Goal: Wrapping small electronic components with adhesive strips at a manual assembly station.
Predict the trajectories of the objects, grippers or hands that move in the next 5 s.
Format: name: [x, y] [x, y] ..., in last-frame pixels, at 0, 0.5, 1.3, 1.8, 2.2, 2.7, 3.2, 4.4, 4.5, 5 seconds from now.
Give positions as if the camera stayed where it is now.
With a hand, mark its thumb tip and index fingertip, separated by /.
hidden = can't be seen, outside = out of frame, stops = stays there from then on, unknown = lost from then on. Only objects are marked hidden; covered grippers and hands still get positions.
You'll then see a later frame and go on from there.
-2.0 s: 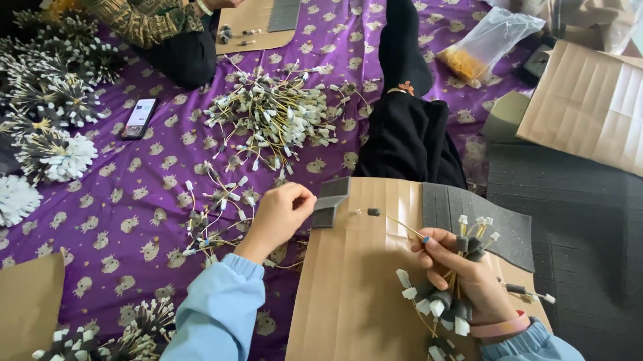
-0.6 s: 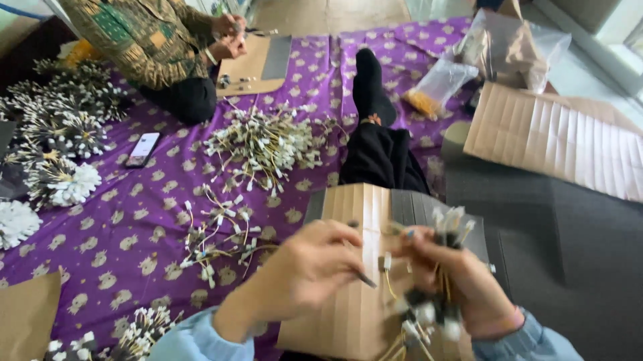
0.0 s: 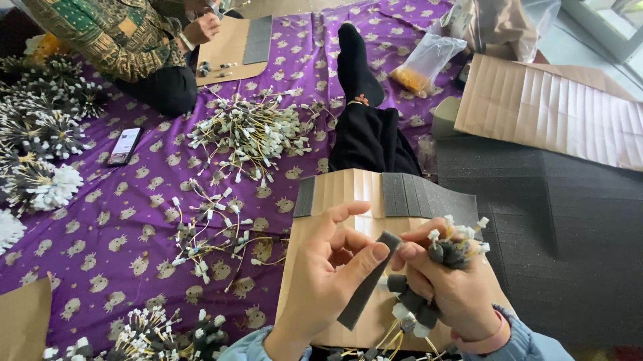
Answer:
bunch of foam-wrapped wires: [440, 271] [443, 275] [427, 297] [437, 279] [442, 288] [441, 290] [446, 281] stops
gray adhesive foam strip: [368, 281] [373, 282] [360, 288] [384, 256] [374, 255] [366, 237] [376, 237] [384, 262] [385, 264] [384, 269]
yellow wire with connectors: hidden hidden [383, 235] [365, 243] [361, 245] [359, 264] [370, 266] [369, 268] [369, 269] [367, 274]
left hand: [383, 251]/[369, 207] [386, 250]/[381, 233] [381, 249]/[385, 238] [384, 264]/[377, 209] [388, 263]/[377, 259] [370, 240]/[348, 264] [387, 261]/[387, 251] [392, 284]/[394, 259] [391, 285]/[394, 267] [387, 289]/[398, 265]
right hand: [409, 246]/[409, 243] [409, 255]/[410, 249] [396, 294]/[391, 270] [407, 260]/[407, 257] [398, 283]/[397, 268] [395, 285]/[392, 270] [398, 276]/[398, 261] [407, 274]/[403, 258] [404, 281]/[402, 261] [404, 284]/[402, 263]

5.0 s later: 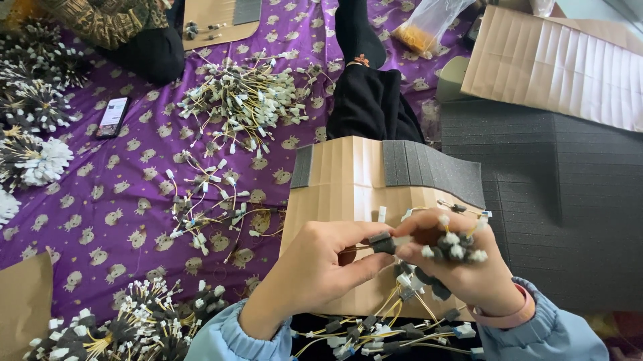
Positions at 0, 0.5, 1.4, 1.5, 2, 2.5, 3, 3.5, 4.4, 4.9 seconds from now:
bunch of foam-wrapped wires: [449, 256] [451, 260] [454, 254] [459, 249] [487, 233] [559, 222] [482, 232] [456, 232] [430, 240] [434, 243]
gray adhesive foam strip: [382, 243] [381, 246] [398, 230] [403, 224] [376, 217] hidden hidden hidden hidden hidden
gray adhesive foam strip: [304, 166] [304, 166] [304, 166] [304, 166] [304, 166] [304, 166] [304, 166] [304, 166] [314, 168] [224, 148]
yellow wire with connectors: [364, 248] [363, 251] [378, 226] [376, 224] [347, 214] hidden hidden hidden hidden hidden
yellow wire with connectors: [430, 210] [430, 210] [430, 210] [430, 210] [430, 210] [430, 210] [404, 231] [393, 234] [388, 253] [392, 256]
left hand: [384, 264]/[396, 238] [383, 269]/[389, 235] [347, 255]/[352, 228] [336, 228]/[338, 206] [310, 210]/[317, 208] [396, 220]/[399, 221] [403, 223]/[416, 214] [377, 247]/[383, 256] [309, 189]/[314, 186] [218, 156]/[221, 158]
right hand: [403, 258]/[402, 236] [404, 257]/[401, 240] [417, 234]/[417, 223] [427, 230]/[426, 217] [456, 207]/[450, 168] [527, 186]/[505, 183] [451, 212]/[424, 198] [419, 222]/[416, 225] [414, 214]/[406, 218] [417, 218]/[392, 209]

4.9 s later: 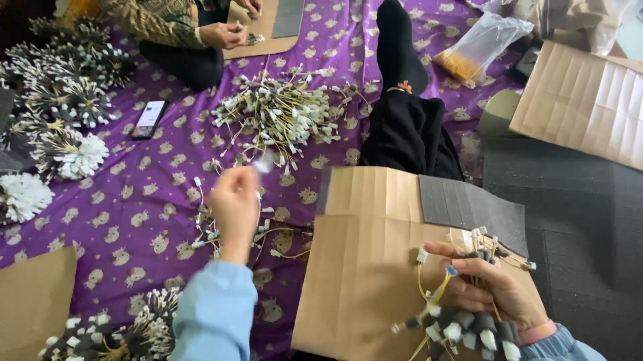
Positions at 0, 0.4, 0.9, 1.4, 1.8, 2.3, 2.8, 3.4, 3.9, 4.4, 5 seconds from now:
bunch of foam-wrapped wires: [477, 293] [480, 300] [494, 298] [518, 325] [519, 328] outside [500, 331] outside [512, 338] [530, 340] [525, 340]
gray adhesive foam strip: [261, 166] [401, 230] [374, 252] [449, 346] [447, 353] [420, 357] [450, 309] [451, 293] [461, 289] [485, 311] [469, 315]
yellow wire with connectors: [429, 301] [440, 335] [415, 271] [428, 269] [439, 285] [428, 245] [405, 256] [416, 310] [424, 300] [432, 305] [424, 311]
left hand: [253, 173]/[255, 174] [422, 299]/[408, 256] [330, 212]/[339, 217] [442, 291]/[435, 297] [445, 298]/[441, 303] [435, 293]/[427, 302] [431, 310]/[438, 270] [440, 278]/[392, 288] [447, 305]/[447, 289] [461, 327]/[474, 286] [453, 333]/[455, 306]
right hand: [460, 263]/[430, 247] [460, 284]/[413, 240] [463, 264]/[453, 256] [465, 295]/[461, 279] [470, 298]/[464, 280] [448, 342]/[444, 315] [464, 305]/[458, 296] [457, 346]/[458, 321] [470, 330]/[478, 289] [484, 302]/[476, 287] [471, 327]/[477, 295]

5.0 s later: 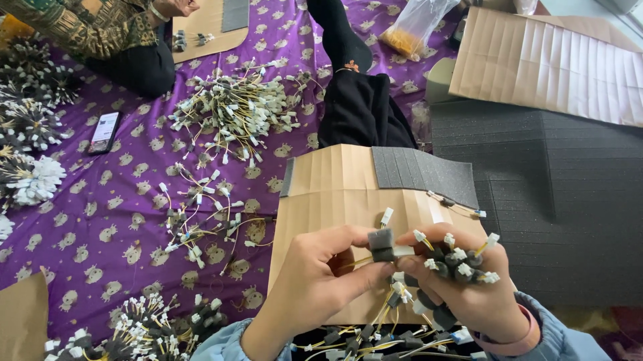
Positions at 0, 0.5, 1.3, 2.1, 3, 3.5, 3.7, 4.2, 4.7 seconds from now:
bunch of foam-wrapped wires: [452, 271] [453, 268] [457, 277] [479, 262] [630, 222] [475, 235] [471, 234] [427, 235] [427, 232]
gray adhesive foam strip: [382, 246] [386, 252] [387, 263] [416, 246] hidden hidden hidden hidden hidden
gray adhesive foam strip: [287, 178] [287, 178] [287, 178] [287, 178] [287, 178] [287, 178] [287, 178] [287, 177] [210, 175]
yellow wire with connectors: [456, 206] [456, 206] [456, 206] [456, 206] [465, 203] [401, 227] [390, 217] [385, 196] [387, 174]
left hand: [387, 274]/[387, 250] [390, 282]/[395, 254] [389, 290]/[399, 252] [346, 280]/[345, 264] [453, 194]/[449, 194] [369, 232]/[368, 228] [307, 209]/[299, 194] [291, 198]/[287, 186] [200, 181]/[202, 174]
right hand: [409, 269]/[410, 240] [411, 263]/[407, 250] [414, 276]/[409, 258] [443, 242]/[437, 236] [607, 193]/[595, 182] [441, 225]/[431, 232] [441, 214]/[424, 213] [411, 204]/[396, 203] [411, 209]/[401, 201]

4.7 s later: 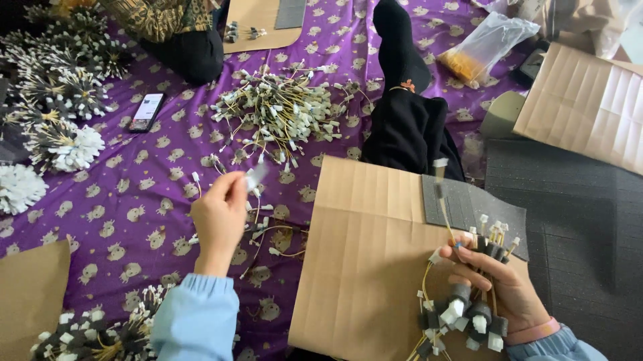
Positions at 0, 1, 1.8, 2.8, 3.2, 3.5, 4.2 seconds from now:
bunch of foam-wrapped wires: [482, 283] [485, 341] [497, 339] [510, 341] [508, 344] [497, 338] [496, 346]
gray adhesive foam strip: [255, 176] [401, 343] [424, 359] [435, 348] [432, 346] [434, 311] [428, 293]
yellow wire with connectors: [445, 209] [408, 271] [381, 260] [401, 253] [405, 258] [397, 265] [421, 323]
left hand: [243, 181]/[247, 174] [384, 337]/[390, 331] [439, 342]/[433, 263] [456, 320]/[440, 265] [453, 310]/[440, 261] [450, 321]/[437, 249] [449, 297]/[421, 274]
right hand: [467, 253]/[457, 241] [454, 315]/[434, 299] [470, 304]/[455, 286] [474, 309]/[469, 290] [468, 315]/[472, 295] [467, 316]/[465, 288] [449, 345]/[458, 309]

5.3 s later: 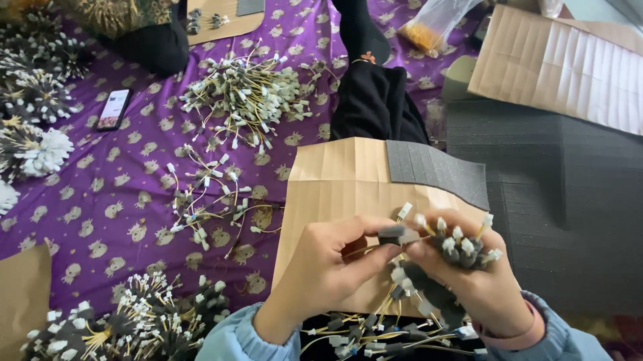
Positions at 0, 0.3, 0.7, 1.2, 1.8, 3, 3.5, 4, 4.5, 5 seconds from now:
bunch of foam-wrapped wires: [450, 261] [449, 261] [453, 264] [456, 265] [452, 268] [473, 244] [542, 231] [486, 256] [462, 258] [479, 246]
gray adhesive foam strip: [393, 235] [389, 228] [391, 235] [398, 237] [390, 247] [366, 241] hidden hidden hidden hidden
gray adhesive foam strip: [393, 161] [393, 161] [393, 161] [393, 161] [393, 161] [393, 161] [393, 161] [393, 161] [393, 161] [419, 130]
yellow wire with connectors: [370, 247] [365, 247] [368, 249] [372, 248] [369, 254] [325, 239] hidden hidden hidden hidden
yellow wire with connectors: hidden hidden hidden [400, 233] [400, 233] [400, 233] [394, 234] [401, 207] [389, 211] [429, 206]
left hand: [392, 258]/[401, 233] [394, 263]/[400, 233] [395, 265]/[403, 240] [402, 261]/[408, 232] [399, 272]/[410, 240] [332, 253]/[335, 239] [392, 265]/[397, 260] [391, 206]/[390, 199] [399, 185]/[394, 169] [385, 145]/[395, 130]
right hand: [412, 257]/[414, 225] [415, 259]/[419, 222] [413, 256]/[415, 232] [423, 246]/[422, 242] [414, 267]/[414, 238] [445, 223]/[429, 196] [513, 204]/[499, 194] [456, 235]/[431, 224] [436, 230]/[422, 235] [464, 216]/[444, 220]

